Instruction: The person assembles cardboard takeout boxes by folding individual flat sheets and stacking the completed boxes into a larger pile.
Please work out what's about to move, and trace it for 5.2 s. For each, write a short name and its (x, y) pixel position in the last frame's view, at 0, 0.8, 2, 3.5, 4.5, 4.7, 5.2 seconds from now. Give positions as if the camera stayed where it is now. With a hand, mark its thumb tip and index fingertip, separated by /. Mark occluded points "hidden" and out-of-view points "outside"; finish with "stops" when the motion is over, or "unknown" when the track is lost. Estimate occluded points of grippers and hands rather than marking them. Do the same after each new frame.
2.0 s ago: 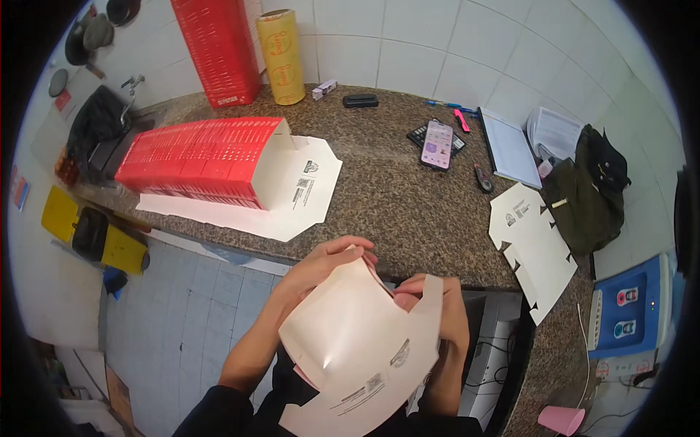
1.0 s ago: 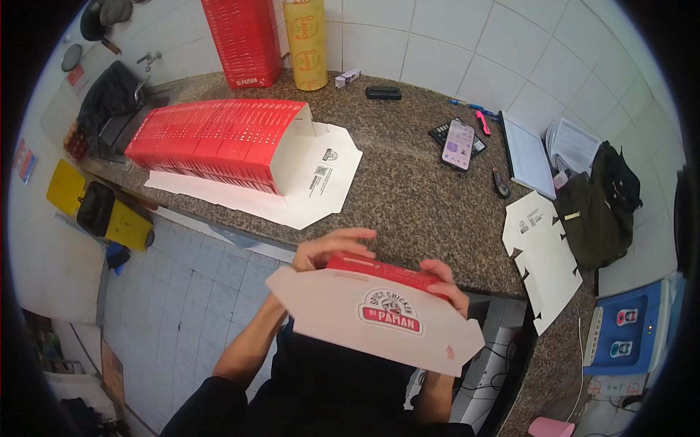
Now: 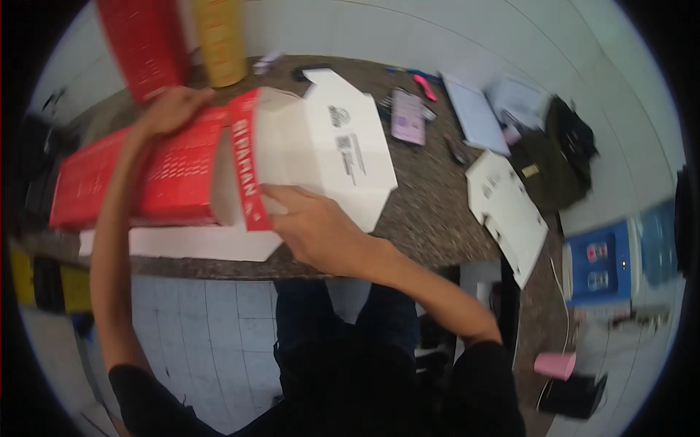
red and white cardboard takeout box: (306, 153) (249, 162) (270, 179) (259, 168) (268, 175) stops
left hand: (218, 81)/(215, 81) (235, 104)/(221, 111) (242, 99)/(224, 114) (241, 99)/(222, 114) (223, 94)/(212, 96) (261, 105)/(262, 79) (515, 253)/(536, 230)
right hand: (286, 233)/(275, 226) (260, 206)/(243, 191) (280, 142)/(281, 138) (272, 88)/(242, 107) (512, 261)/(518, 253) (523, 256)/(523, 256) (529, 263)/(534, 256)

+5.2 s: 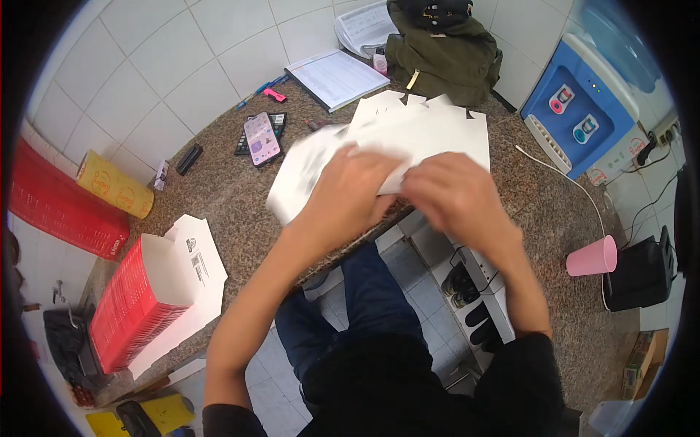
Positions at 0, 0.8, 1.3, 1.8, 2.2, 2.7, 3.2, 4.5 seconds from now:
red and white cardboard takeout box: (366, 158) (287, 219) (247, 247) (224, 247) (179, 265) (200, 270) (170, 255) (226, 370)
left hand: (394, 190)/(397, 148) (290, 224)/(292, 220) (262, 255)/(259, 248) (202, 254)/(248, 221) (237, 257)/(244, 228) (221, 270)/(249, 242) (247, 290)/(236, 267) (230, 303)/(249, 288)
right hand: (427, 185)/(422, 174) (341, 248)/(326, 230) (330, 255)/(321, 227) (348, 245)/(345, 192) (322, 312)/(296, 251) (286, 314)/(270, 273) (298, 308)/(284, 263) (308, 338)/(306, 332)

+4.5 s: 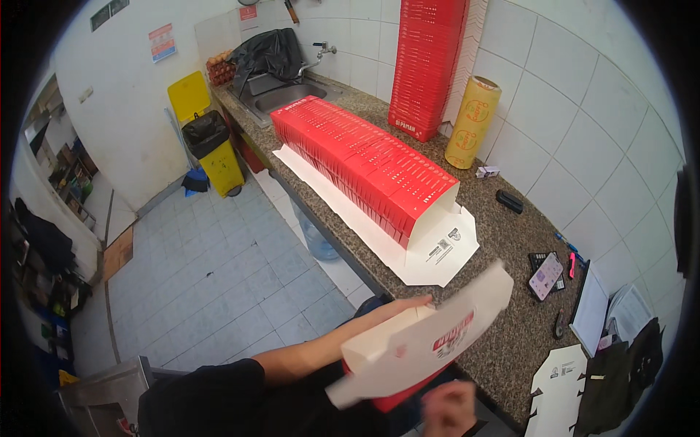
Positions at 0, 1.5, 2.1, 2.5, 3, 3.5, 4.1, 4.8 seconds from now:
red and white cardboard takeout box: (416, 344) (404, 377) (430, 373) (444, 323) (405, 373) (459, 295) (458, 245) (441, 245)
left hand: (430, 300)/(444, 314) (440, 305)/(438, 309) (433, 295)/(427, 302) (386, 302)/(379, 288) (387, 359)/(401, 335) (480, 255)/(478, 240) (452, 179)/(442, 179) (454, 181)/(440, 183)
right hand: (438, 394)/(441, 390) (446, 354)/(452, 334) (463, 348)/(471, 329) (459, 368)/(472, 338) (453, 380)/(459, 361) (477, 366)/(483, 351) (434, 266)/(431, 253) (457, 236)/(468, 211)

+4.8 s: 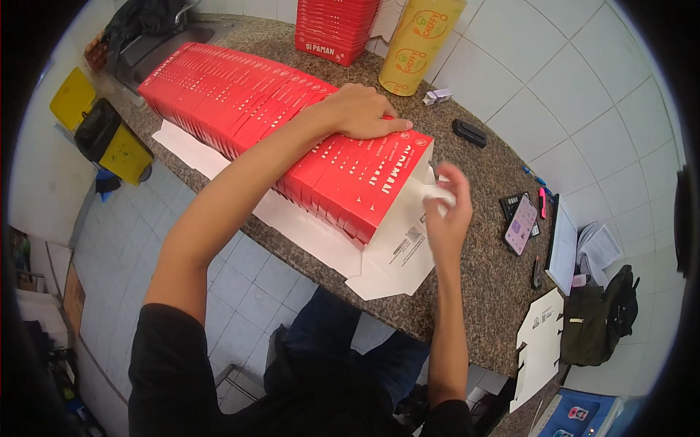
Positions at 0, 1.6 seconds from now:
red and white cardboard takeout box: (396, 208) (367, 190)
left hand: (406, 125)/(383, 123) (393, 111)/(370, 111)
right hand: (418, 200)/(430, 165) (509, 328)/(519, 327)

